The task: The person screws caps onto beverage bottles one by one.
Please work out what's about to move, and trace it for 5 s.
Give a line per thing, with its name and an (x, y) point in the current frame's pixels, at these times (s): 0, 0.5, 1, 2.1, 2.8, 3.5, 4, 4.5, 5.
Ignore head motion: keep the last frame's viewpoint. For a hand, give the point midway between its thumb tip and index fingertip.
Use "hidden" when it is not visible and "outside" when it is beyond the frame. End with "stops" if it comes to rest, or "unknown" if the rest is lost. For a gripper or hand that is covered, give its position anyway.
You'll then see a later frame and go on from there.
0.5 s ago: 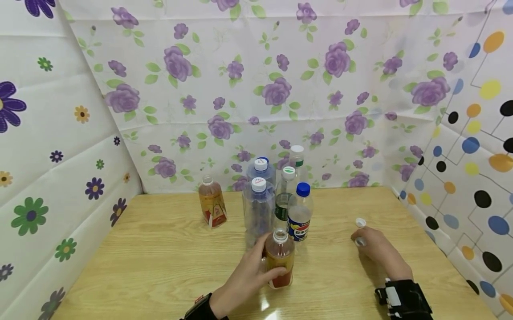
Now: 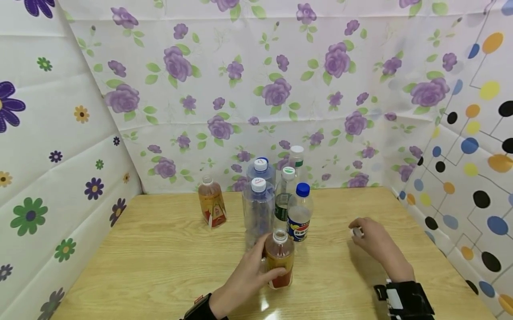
white bottle cap: (358, 233) (331, 219) (284, 229) (279, 232) stops
right hand: (346, 230) (323, 218) (282, 234) (275, 235) (272, 235) (272, 236) (275, 234) stops

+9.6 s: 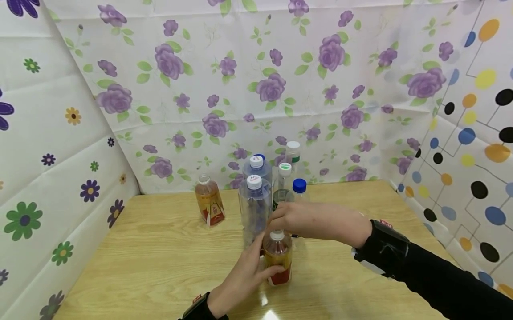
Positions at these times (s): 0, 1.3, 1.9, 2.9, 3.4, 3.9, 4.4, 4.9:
tea bottle with yellow and red label: (278, 258) (277, 258) (278, 258) (278, 258) (278, 258) (238, 257) (223, 222) (230, 213)
white bottle cap: (277, 234) (275, 235) (275, 234) (278, 232) (277, 233) (233, 229) (215, 197) (227, 189)
left hand: (274, 242) (275, 243) (277, 244) (277, 244) (276, 246) (238, 245) (220, 213) (229, 205)
right hand: (274, 232) (271, 234) (273, 233) (274, 232) (291, 248) (296, 262) (298, 265) (299, 261)

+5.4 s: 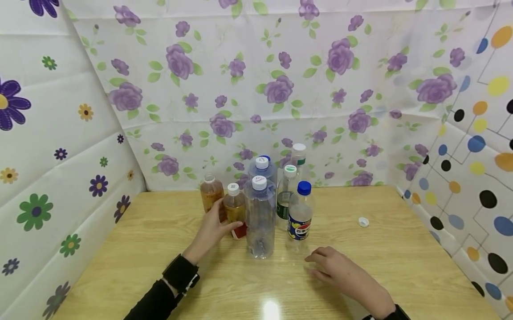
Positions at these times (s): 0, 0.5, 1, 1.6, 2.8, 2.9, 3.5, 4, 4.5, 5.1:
tea bottle with orange and red label: (212, 196) (212, 196) (213, 200) (201, 218) (289, 258) stops
white bottle cap: (363, 221) (363, 221) (363, 221) (363, 221) (363, 221) (363, 221) (361, 216) (362, 217) (349, 213) (311, 229)
left hand: (231, 207) (207, 203) (212, 191) (202, 208) (287, 248) stops
right hand: (304, 263) (306, 266) (306, 266) (305, 267) (316, 251) (323, 239) (353, 217) (354, 215) (339, 211) (305, 226)

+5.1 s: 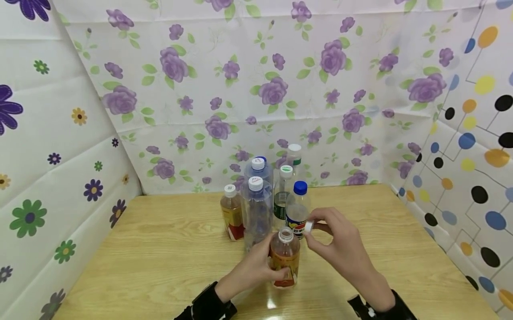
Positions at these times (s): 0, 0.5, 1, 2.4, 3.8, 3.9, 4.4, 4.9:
white bottle cap: (308, 228) (285, 228) (283, 228) (284, 233) stops
right hand: (302, 225) (279, 227) (281, 235) stops

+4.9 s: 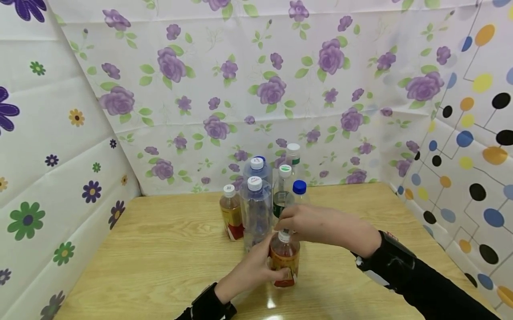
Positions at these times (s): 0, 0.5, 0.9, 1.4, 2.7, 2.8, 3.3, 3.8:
tea bottle with orange and red label: (284, 259) (285, 259) (284, 258) (285, 259) (210, 240) (196, 226) (204, 189) hidden
white bottle cap: (284, 235) (285, 237) (283, 235) (284, 236) (194, 212) (180, 200) (198, 166) hidden
left hand: (284, 244) (284, 244) (284, 245) (284, 245) (213, 227) (198, 215) (203, 182) unknown
right hand: (280, 235) (281, 236) (282, 234) (280, 236) (296, 258) (296, 259) (295, 263) unknown

